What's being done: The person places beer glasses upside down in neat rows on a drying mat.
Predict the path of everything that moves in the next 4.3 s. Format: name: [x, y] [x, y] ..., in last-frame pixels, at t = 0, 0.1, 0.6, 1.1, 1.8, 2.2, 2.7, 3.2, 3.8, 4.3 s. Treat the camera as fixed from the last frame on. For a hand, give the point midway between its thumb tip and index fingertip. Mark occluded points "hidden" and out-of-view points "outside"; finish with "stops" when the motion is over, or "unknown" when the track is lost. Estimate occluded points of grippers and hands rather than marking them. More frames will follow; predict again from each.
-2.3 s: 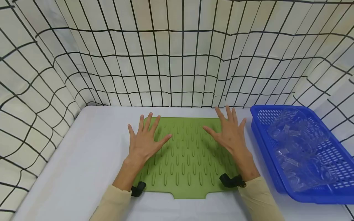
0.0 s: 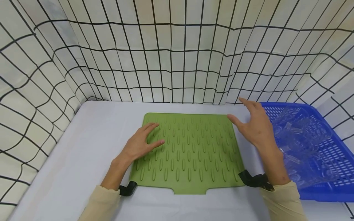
left hand: [155, 132] [155, 133] [153, 137] [153, 139] [153, 142] stops
right hand: [227, 106] [228, 106] [238, 106] [248, 107] [263, 112] [268, 115] [277, 122] [285, 128] [289, 132] [288, 135]

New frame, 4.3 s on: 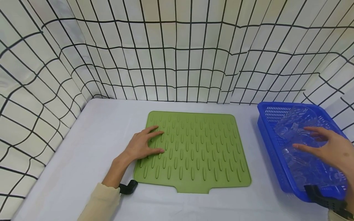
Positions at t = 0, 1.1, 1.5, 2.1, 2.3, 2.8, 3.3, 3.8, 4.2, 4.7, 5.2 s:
clear glass beer mug: [304, 150] [301, 141] [300, 136] [300, 127] [298, 123] [292, 118] [286, 116] [278, 115] [269, 114] [259, 112] [249, 110]
right hand: [294, 136] [306, 128] [314, 124] [317, 120] [314, 119] [308, 117] [300, 115] [291, 114] [280, 113] [269, 111] [260, 111]

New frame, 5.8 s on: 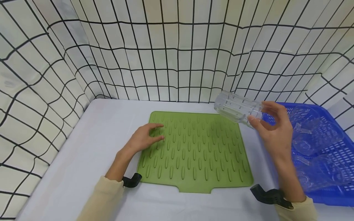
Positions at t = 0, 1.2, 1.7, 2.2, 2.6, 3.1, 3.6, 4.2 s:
clear glass beer mug: [239, 109] [220, 110] [214, 111] [211, 112] [208, 112] [205, 111] [202, 111] [201, 115]
left hand: [157, 131] [175, 118] [182, 114] [186, 114] [185, 111] [183, 108] [180, 103] [185, 108]
right hand: [248, 110] [230, 114] [225, 114] [221, 116] [218, 116] [214, 119] [208, 119] [202, 113]

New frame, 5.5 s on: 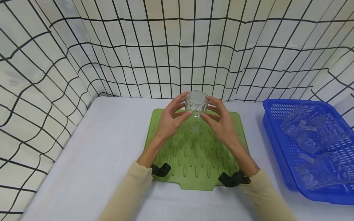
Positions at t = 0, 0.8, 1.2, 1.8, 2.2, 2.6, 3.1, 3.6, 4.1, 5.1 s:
clear glass beer mug: [196, 110] [187, 109] [181, 108] [176, 106] [173, 107] [170, 107] [168, 108] [167, 109] stops
left hand: [183, 103] [173, 101] [168, 101] [162, 101] [159, 101] [157, 101] [154, 103] [154, 103] [152, 105] [151, 107]
right hand: [196, 106] [187, 104] [181, 104] [175, 103] [172, 103] [169, 104] [167, 105] unknown

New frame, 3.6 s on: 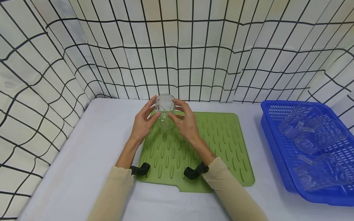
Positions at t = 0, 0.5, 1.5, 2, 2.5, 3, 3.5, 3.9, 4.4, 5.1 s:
left hand: [152, 105] [150, 106] [149, 108] [147, 113] [147, 120] [147, 125] [148, 131] [148, 133] [150, 138] [152, 143]

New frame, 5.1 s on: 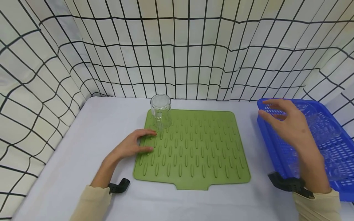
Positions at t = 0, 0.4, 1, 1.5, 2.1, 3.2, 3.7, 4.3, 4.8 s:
clear glass beer mug: [314, 168] [314, 168] [314, 168] [314, 168] [314, 168] [316, 168] [314, 165] [306, 155] [305, 152]
right hand: [254, 107] [262, 111] [277, 119] [288, 126] [300, 135] [305, 155] [308, 151] [313, 142] [312, 139]

